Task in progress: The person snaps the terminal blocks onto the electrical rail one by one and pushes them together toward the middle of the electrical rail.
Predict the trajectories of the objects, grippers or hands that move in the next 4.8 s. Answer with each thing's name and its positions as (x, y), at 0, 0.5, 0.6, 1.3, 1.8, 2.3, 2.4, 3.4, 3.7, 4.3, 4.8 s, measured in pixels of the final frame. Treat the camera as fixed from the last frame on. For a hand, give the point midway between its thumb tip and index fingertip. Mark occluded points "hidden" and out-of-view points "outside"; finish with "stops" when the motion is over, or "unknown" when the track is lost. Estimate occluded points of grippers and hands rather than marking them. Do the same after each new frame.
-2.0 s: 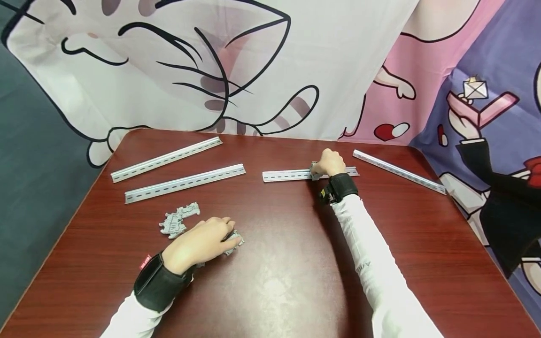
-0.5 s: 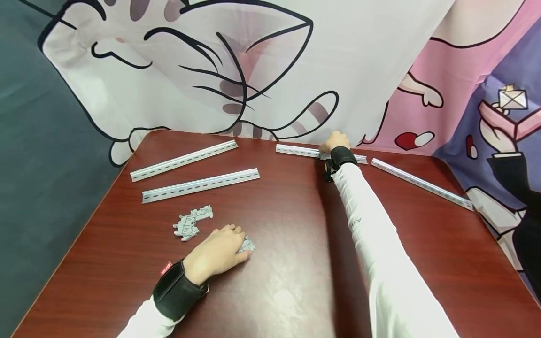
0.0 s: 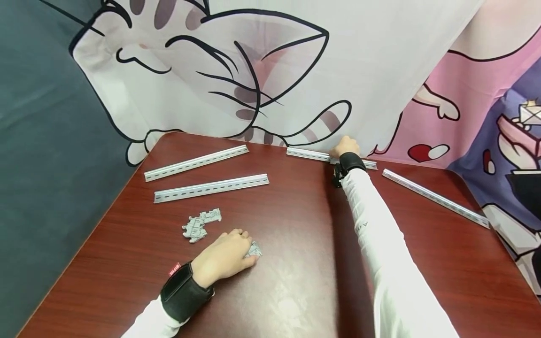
slotted metal rail: (212, 188) (212, 188) (212, 188) (213, 189) (219, 189) (234, 194) (241, 194) (286, 210) (298, 213) (322, 220) (328, 224)
left hand: (248, 250) (243, 241) (244, 226) (238, 199) (242, 204) (259, 207) (266, 208) (312, 231) (325, 236) (349, 247) (344, 246)
right hand: (330, 150) (329, 152) (328, 153) (327, 164) (328, 160) (315, 178) (308, 187) (320, 211) (329, 212) (349, 214) (364, 222)

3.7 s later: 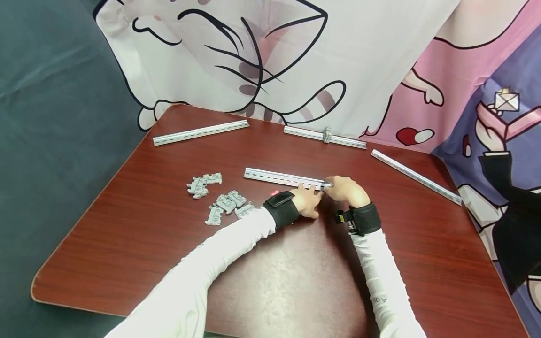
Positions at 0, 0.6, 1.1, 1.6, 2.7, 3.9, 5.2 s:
slotted metal rail: (290, 180) (310, 187) (315, 189) stops
gray terminal block: (245, 211) (245, 211) (245, 211) (245, 211) (254, 206) (289, 191) (273, 180)
left hand: (313, 204) (334, 214) (329, 212) (263, 193) (250, 208) (274, 188) (262, 198)
right hand: (318, 183) (336, 185) (348, 192) (343, 192) (334, 193) (284, 191) (271, 183)

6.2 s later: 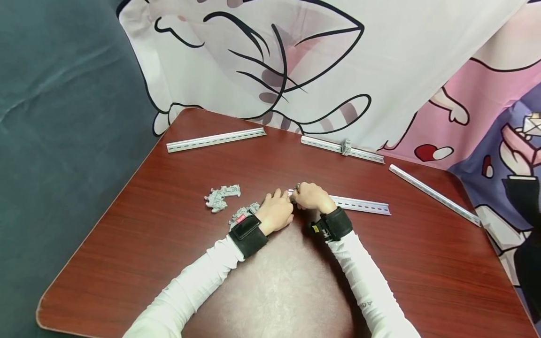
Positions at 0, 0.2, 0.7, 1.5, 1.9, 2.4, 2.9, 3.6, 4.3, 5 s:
gray terminal block: (231, 191) (231, 191) (231, 191) (231, 191) (233, 190) (235, 190) (242, 187) (259, 189) (264, 190) (284, 194)
left hand: (284, 211) (284, 212) (284, 215) (278, 208) (247, 191) (229, 190) (238, 187) (255, 188) (258, 189) (271, 189)
right hand: (289, 200) (289, 200) (289, 200) (289, 200) (289, 199) (289, 199) (294, 197) (281, 194) (260, 191) (281, 192)

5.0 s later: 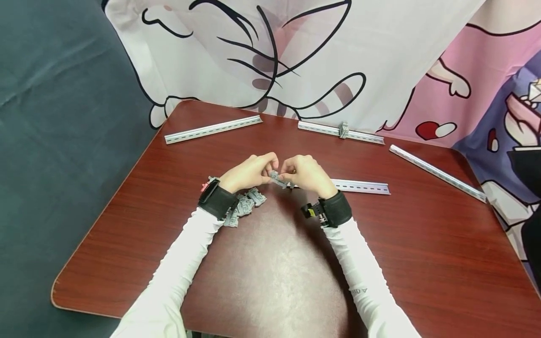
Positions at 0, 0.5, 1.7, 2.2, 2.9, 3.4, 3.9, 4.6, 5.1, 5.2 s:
gray terminal block: (278, 179) (311, 175) (304, 180) stops
gray terminal block: (256, 196) (256, 196) (256, 196) (256, 196) (256, 196) (260, 196) (267, 187) (289, 173) (315, 172) (320, 175)
left hand: (265, 176) (278, 184) (281, 198) (279, 199) (266, 189) (254, 196) (264, 185) (284, 173) (276, 190) (277, 191)
right hand: (274, 177) (306, 172) (303, 180) (301, 181) (298, 181) (297, 180) (296, 179) (285, 172) (314, 171) (317, 173)

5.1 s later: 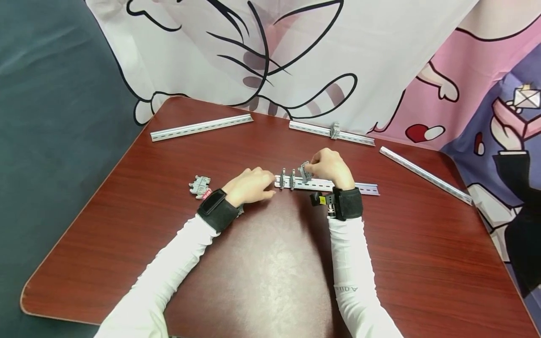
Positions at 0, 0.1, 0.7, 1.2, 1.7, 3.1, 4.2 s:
gray terminal block: (305, 173) (310, 176) (312, 181) (308, 182) (307, 182) (306, 181) (311, 184)

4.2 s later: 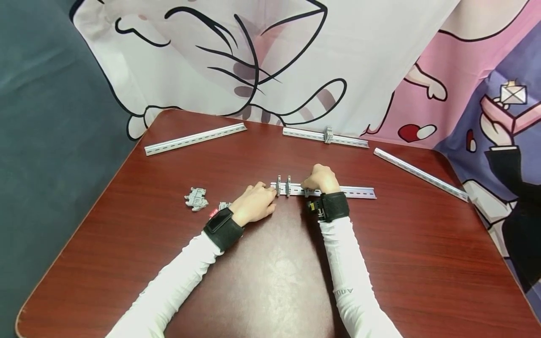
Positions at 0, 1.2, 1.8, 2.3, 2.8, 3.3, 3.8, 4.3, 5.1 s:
gray terminal block: (306, 189) (319, 188) (321, 190) (324, 190) (327, 190) stops
right hand: (300, 185) (313, 187) (315, 188) (319, 187) (321, 188) (319, 170) (281, 181) (284, 181) (292, 181)

